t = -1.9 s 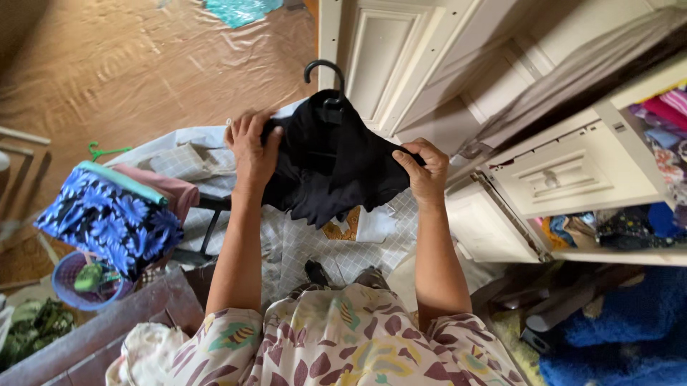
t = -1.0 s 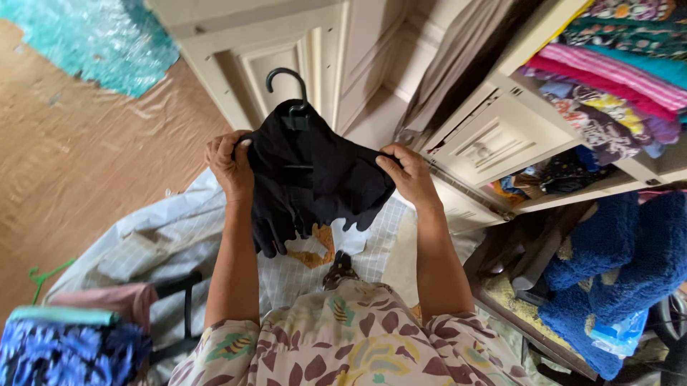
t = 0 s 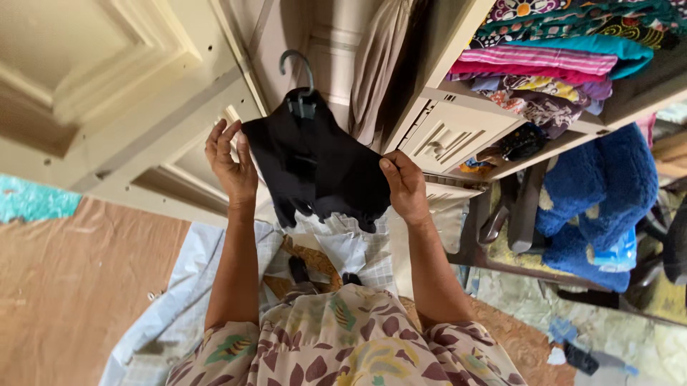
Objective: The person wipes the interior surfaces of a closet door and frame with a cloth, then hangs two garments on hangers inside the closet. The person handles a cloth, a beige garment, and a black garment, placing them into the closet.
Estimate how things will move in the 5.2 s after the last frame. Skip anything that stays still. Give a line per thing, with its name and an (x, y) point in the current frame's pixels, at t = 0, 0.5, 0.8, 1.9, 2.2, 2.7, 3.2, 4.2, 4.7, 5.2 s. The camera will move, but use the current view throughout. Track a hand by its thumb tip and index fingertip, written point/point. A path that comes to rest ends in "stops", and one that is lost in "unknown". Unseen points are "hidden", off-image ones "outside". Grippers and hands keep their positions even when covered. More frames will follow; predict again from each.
black garment on a hanger: (317, 161) (338, 138) (350, 115) (381, 13) (362, 71) stops
left hand: (243, 136)/(239, 125) (253, 119)/(255, 112) (256, 111)/(258, 104) (285, 64)/(287, 57) (294, 80)/(298, 74) (304, 127)/(306, 117) (340, 158)/(345, 146) (452, 273)/(463, 265) (523, 375)/(537, 367) outside
right hand: (383, 159)/(381, 167) (379, 143)/(372, 153) (381, 118)/(374, 127) outside (391, 33)/(396, 35) (390, 137)/(393, 138) (410, 195)/(413, 198) (503, 355)/(504, 356) outside outside

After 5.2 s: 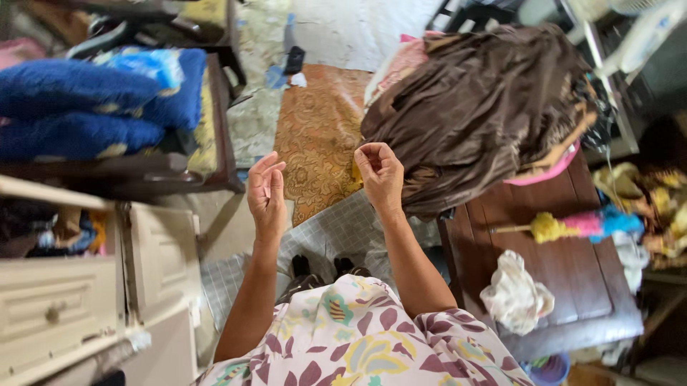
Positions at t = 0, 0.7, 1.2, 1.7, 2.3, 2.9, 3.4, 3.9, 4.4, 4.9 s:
dark brown satin garment on a hanger: (472, 113) (472, 113) (472, 113) (472, 113) (472, 113) (472, 113) (483, 115) (489, 106) (496, 109) (499, 105)
left hand: (277, 173)/(271, 158) (321, 155)/(325, 142) (384, 115)/(389, 105) (444, 104)/(447, 96) (492, 75)/(495, 70) (504, 64)/(515, 47) (505, 63)/(509, 60) (501, 49)/(497, 50) (551, 54)/(553, 50) (535, 53)/(540, 47)
right hand: (358, 150)/(359, 153) (399, 167)/(400, 168) (461, 126)/(462, 128) (523, 123)/(524, 125) (553, 118)/(560, 120) (532, 126)/(554, 129) (543, 131)/(554, 134) (571, 129)/(576, 133) (579, 122)/(584, 124) (593, 95)/(604, 100)

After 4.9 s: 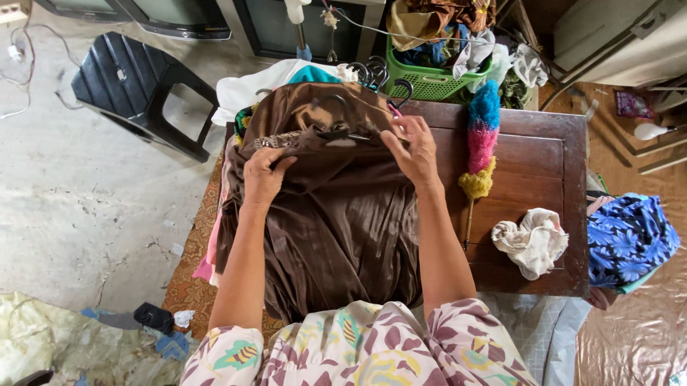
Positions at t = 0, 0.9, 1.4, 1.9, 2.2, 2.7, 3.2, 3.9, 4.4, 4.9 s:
dark brown satin garment on a hanger: (338, 204) (333, 208) (337, 209) (344, 218) (345, 229) (346, 247) (316, 262) (263, 369) outside outside
left hand: (293, 157)/(286, 149) (291, 162)/(288, 154) (276, 176)/(270, 167) (282, 217)/(267, 212) (280, 245)/(272, 245) (279, 294)/(271, 291) (253, 353)/(246, 344) outside outside outside
right hand: (385, 133)/(393, 122) (355, 145)/(371, 117) (389, 161)/(394, 147) (401, 164)/(409, 152) (411, 178)/(414, 164) (415, 209)/(420, 200) (387, 235)/(392, 229) outside/(325, 380) outside outside

